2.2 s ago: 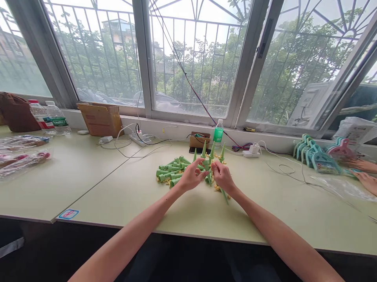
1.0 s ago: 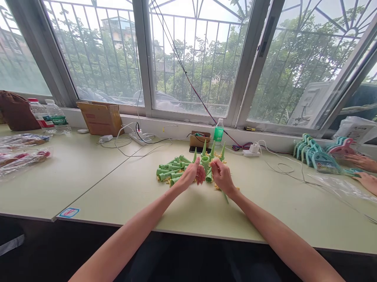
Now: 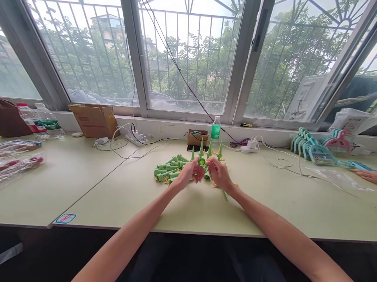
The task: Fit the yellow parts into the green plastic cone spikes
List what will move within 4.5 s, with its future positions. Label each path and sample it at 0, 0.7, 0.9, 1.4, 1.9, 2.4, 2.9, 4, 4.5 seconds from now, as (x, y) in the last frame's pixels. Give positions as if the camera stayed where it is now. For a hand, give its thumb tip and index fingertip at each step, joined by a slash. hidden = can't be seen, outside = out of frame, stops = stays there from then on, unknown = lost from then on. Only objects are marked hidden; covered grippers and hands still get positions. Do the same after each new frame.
left hand: (198, 157)/(204, 175) (200, 158)/(204, 173) (201, 159)/(204, 171) (204, 162)/(201, 169) (206, 166)/(202, 168) (208, 171)/(206, 163) (207, 168)/(205, 162) (202, 158)/(202, 162) (203, 160)/(202, 163)

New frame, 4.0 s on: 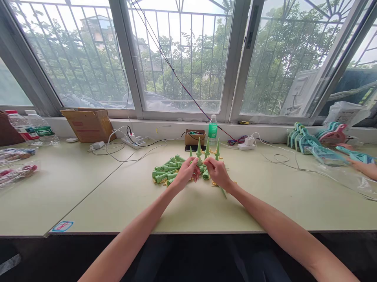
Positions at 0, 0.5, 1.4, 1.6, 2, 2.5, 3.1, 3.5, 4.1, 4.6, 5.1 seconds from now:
green plastic cone spike: (200, 164) (201, 165) (202, 166) (202, 166) (203, 169) (204, 171) (204, 170) (204, 174) stops
left hand: (200, 158)/(201, 161) (201, 159)/(200, 163) (202, 161)/(201, 161) (202, 161)/(201, 161) (203, 163)/(201, 160) (204, 166)/(200, 162) (204, 167)/(201, 164) (205, 166)/(201, 165) (202, 165)/(198, 165) (205, 167)/(201, 165) (206, 167)/(201, 166)

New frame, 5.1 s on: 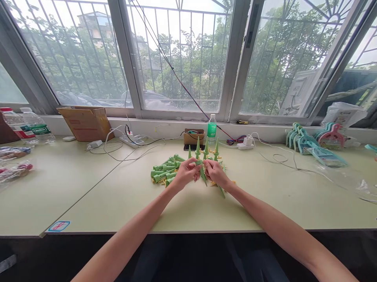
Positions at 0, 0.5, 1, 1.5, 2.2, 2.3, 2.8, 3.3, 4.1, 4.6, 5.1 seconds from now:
green plastic cone spike: (203, 174) (202, 172) (199, 169) (198, 171) (199, 160) (199, 161) (202, 188) (203, 194) stops
left hand: (204, 167)/(200, 166) (202, 164)/(198, 163) (202, 161)/(199, 160) (203, 163)/(203, 162) (202, 163)/(200, 157) (203, 163)/(200, 158) (207, 179)/(205, 174) (207, 182)/(204, 181) (208, 177)/(203, 182) stops
right hand: (203, 161)/(208, 169) (203, 161)/(209, 170) (204, 161)/(210, 170) (203, 161)/(209, 171) (206, 159)/(212, 168) (208, 156)/(213, 166) (210, 162)/(211, 165) (213, 166)/(211, 168) stops

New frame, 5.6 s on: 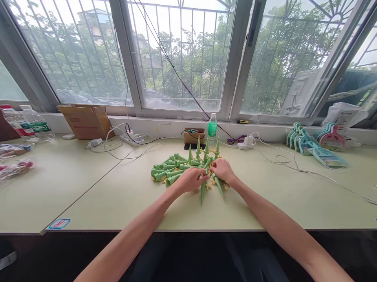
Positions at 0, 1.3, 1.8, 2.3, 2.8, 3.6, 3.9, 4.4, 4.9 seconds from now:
left hand: (208, 177)/(203, 181) (208, 177)/(203, 181) (204, 171)/(202, 174) (204, 168)/(201, 174) (203, 166)/(200, 168) (204, 169)/(200, 170) (205, 173)/(201, 176) (208, 178)/(201, 181) (207, 177)/(202, 182)
right hand: (211, 168)/(213, 171) (212, 169)/(214, 172) (204, 163)/(205, 167) (202, 164)/(204, 169) (202, 166)/(202, 168) (204, 163)/(204, 167) stops

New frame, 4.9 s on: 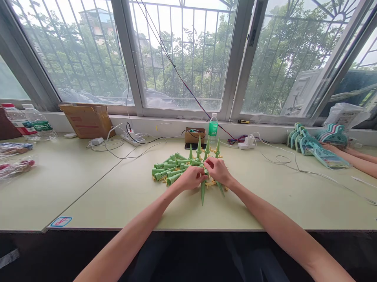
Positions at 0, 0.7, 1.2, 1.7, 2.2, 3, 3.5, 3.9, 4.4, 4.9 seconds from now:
green plastic cone spike: (203, 190) (203, 188) (204, 181) (203, 179) stops
left hand: (207, 176)/(202, 181) (208, 174)/(199, 178) (205, 167)/(198, 172) (203, 165)/(197, 170) stops

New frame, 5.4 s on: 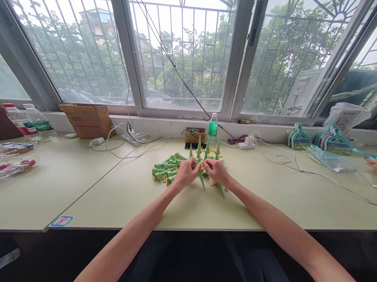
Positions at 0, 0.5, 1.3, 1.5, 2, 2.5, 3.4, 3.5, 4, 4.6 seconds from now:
green plastic cone spike: (201, 177) (201, 176) (203, 175) (203, 176) (199, 169) (196, 160) (200, 171) stops
left hand: (201, 164)/(195, 169) (200, 163)/(195, 168) (201, 162)/(195, 167) (200, 161)/(195, 166) (199, 159)/(194, 164) (203, 162)/(197, 155) (205, 161)/(200, 159) stops

